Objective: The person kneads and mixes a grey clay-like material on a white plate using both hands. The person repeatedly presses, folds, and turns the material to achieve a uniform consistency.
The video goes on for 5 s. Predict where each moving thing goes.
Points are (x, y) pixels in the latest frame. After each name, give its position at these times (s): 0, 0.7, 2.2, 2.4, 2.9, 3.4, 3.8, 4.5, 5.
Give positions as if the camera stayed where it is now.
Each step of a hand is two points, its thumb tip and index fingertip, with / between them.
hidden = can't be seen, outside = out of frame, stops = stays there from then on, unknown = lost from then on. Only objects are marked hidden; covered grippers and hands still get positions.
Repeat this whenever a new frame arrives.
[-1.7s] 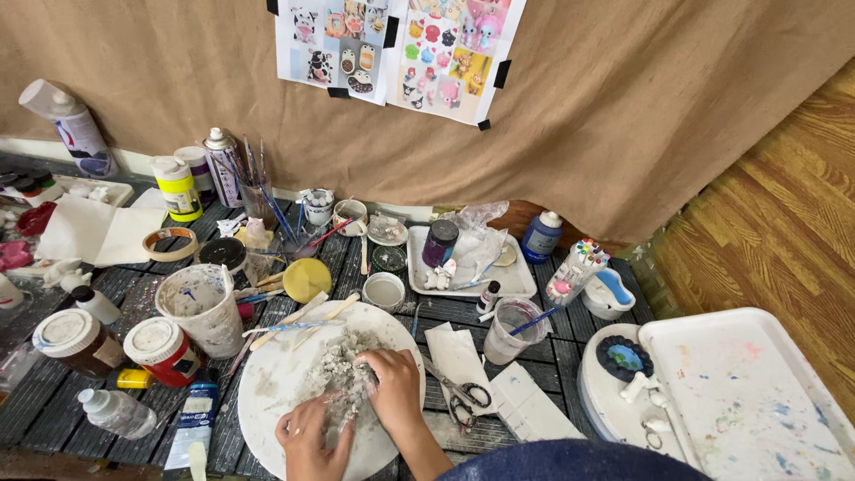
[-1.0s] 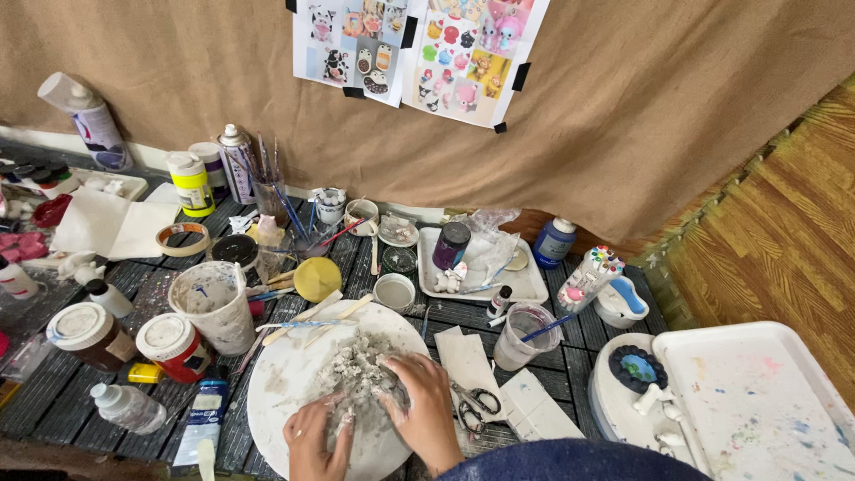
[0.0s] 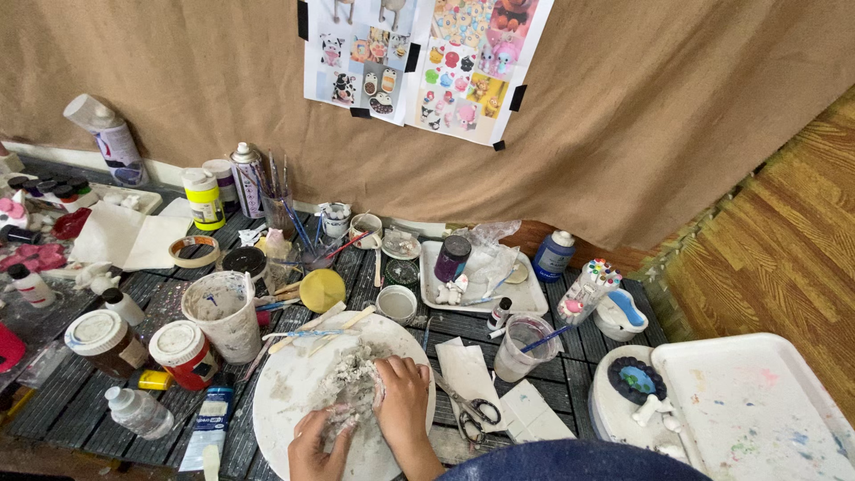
grey clay lump: (353, 385) (367, 386) (370, 392) (367, 392) (360, 391) (364, 384) (364, 384) (379, 385) (364, 378)
left hand: (349, 432)/(342, 411) (359, 438)/(352, 423) (358, 442)/(358, 400) (317, 432)/(304, 398) (345, 402)/(332, 372) (345, 403)/(333, 374) (352, 416)/(345, 381) (367, 401)/(370, 365) (356, 403)/(338, 353)
right hand: (381, 390)/(377, 364) (393, 412)/(407, 365) (410, 445)/(409, 420) (426, 431)/(432, 410) (375, 427)/(380, 382) (395, 400)/(381, 380) (386, 429)/(390, 381) (400, 420)/(402, 387) (376, 397)/(384, 349)

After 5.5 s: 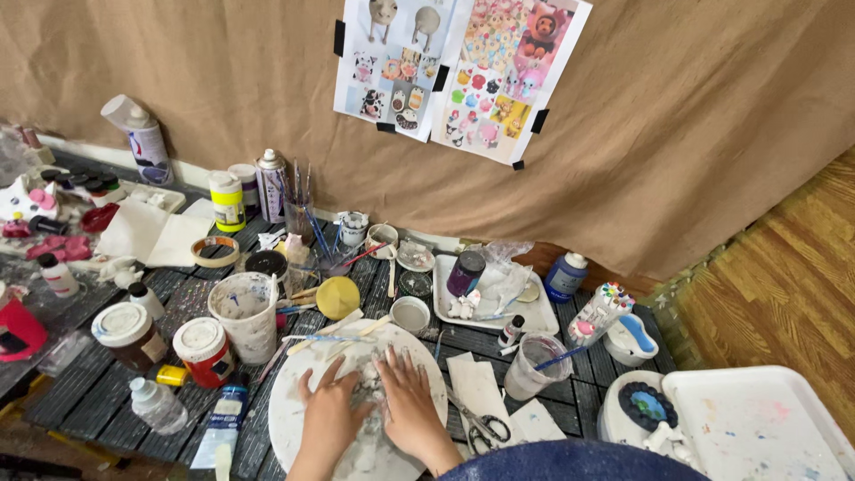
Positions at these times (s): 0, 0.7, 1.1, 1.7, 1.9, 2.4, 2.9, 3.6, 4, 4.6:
grey clay lump: (366, 393) (364, 389) (370, 390) (363, 386) (365, 389) (369, 393) (376, 390) (387, 388) (386, 394) (380, 396)
left hand: (370, 409)/(358, 377) (359, 399)/(352, 371) (332, 406)/(322, 364) (318, 410)/(313, 383) (320, 411)/(311, 376) (326, 420)/(305, 383) (339, 426)/(322, 387) (384, 408)/(375, 360) (376, 390)/(377, 364) (366, 380)/(373, 362)
right hand: (384, 405)/(379, 358) (362, 408)/(374, 370) (386, 398)/(400, 352) (347, 390)/(357, 367) (351, 398)/(356, 379) (398, 379)/(396, 355) (398, 398)/(404, 371) (403, 405)/(409, 366) (401, 397)/(402, 371) (398, 393)/(400, 367)

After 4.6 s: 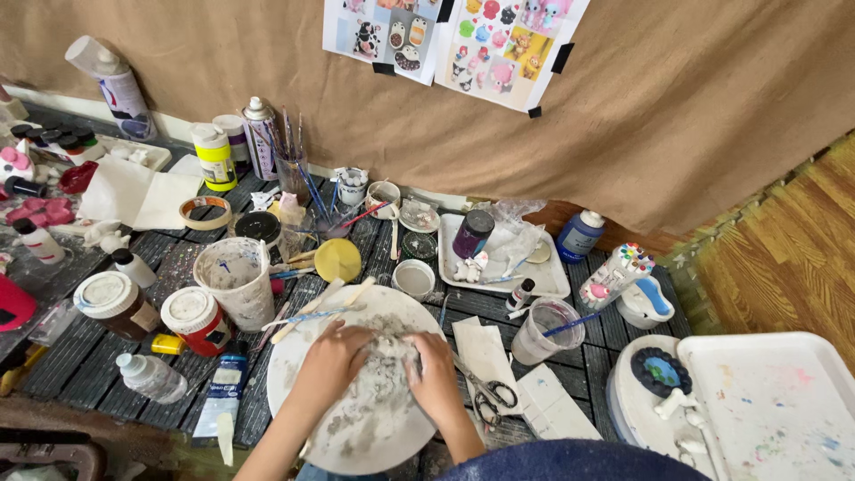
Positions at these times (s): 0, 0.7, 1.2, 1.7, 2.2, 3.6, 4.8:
grey clay lump: (383, 363) (376, 376) (374, 376) (380, 372) (374, 379) (363, 370) (376, 376)
left hand: (369, 349)/(375, 330) (364, 416)/(358, 341) (367, 393)/(360, 343) (367, 372)/(366, 345) (354, 407)/(352, 356) (353, 384)/(360, 340) (368, 401)/(362, 341)
right hand: (403, 360)/(404, 334) (387, 406)/(384, 338) (389, 378)/(386, 340) (396, 357)/(393, 334) (395, 382)/(381, 329) (371, 371)/(375, 340) (400, 400)/(387, 337)

